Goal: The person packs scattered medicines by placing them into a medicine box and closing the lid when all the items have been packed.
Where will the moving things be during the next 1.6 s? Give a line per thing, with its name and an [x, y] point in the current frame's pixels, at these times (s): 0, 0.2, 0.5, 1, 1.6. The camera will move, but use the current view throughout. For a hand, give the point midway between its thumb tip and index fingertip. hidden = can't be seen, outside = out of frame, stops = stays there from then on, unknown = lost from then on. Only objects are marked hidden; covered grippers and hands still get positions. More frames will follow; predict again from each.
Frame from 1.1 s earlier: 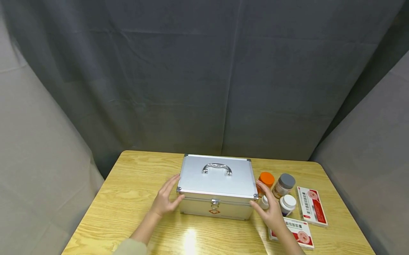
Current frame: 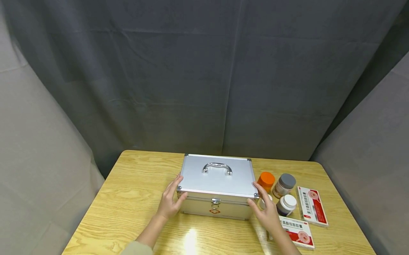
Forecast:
silver medicine box lid: [217, 176] [218, 175] [218, 174] [218, 170] [218, 167]
left hand: [191, 184] [191, 184] [192, 182] [192, 176] [192, 167]
right hand: [256, 190] [256, 189] [256, 188] [256, 184] [256, 179]

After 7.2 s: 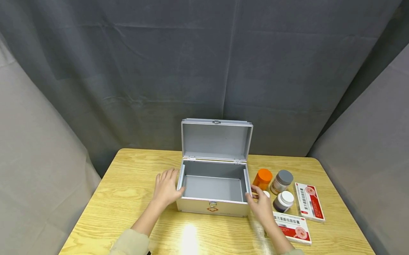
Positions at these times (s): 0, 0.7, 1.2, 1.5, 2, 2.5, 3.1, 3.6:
right hand: [253, 188] [252, 188] [257, 184] [265, 174] [264, 169] [262, 173] stops

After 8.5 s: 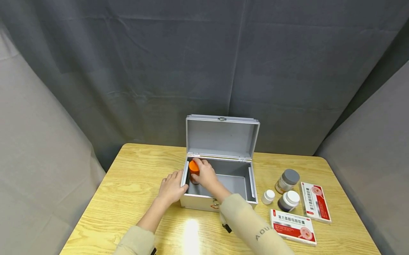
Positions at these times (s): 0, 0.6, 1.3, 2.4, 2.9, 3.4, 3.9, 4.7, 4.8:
clear bottle with gray cap: [288, 181] [288, 181] [288, 181] [285, 181] [285, 180] [284, 180] [284, 177] [275, 169] [273, 169]
right hand: [199, 165] [209, 168] [245, 163] [288, 170] [290, 171] [290, 171] [289, 167] [280, 160] [278, 160]

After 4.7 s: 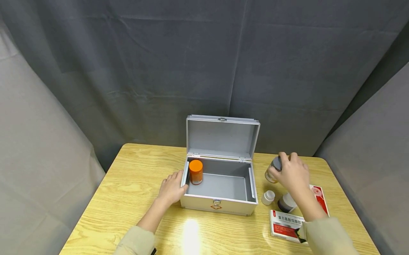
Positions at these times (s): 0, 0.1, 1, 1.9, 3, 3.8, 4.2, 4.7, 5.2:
clear bottle with gray cap: [275, 169] [273, 169] [244, 168] [214, 179] [198, 184] [195, 184] stops
right hand: [280, 160] [278, 160] [248, 159] [219, 170] [202, 178] [198, 179] [199, 180] [201, 179] [214, 173]

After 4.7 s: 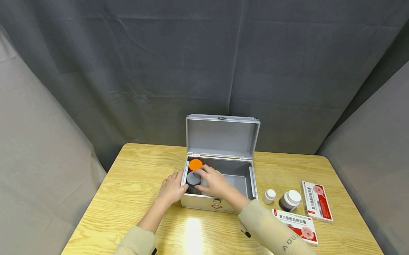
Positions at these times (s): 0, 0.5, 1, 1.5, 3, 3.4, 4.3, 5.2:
dark bottle with white cap: [290, 201] [290, 201] [290, 201] [290, 201] [287, 200] [287, 200] [287, 200] [273, 177]
right hand: [201, 178] [215, 172] [240, 164] [265, 166] [292, 193] [292, 193] [293, 192] [281, 168]

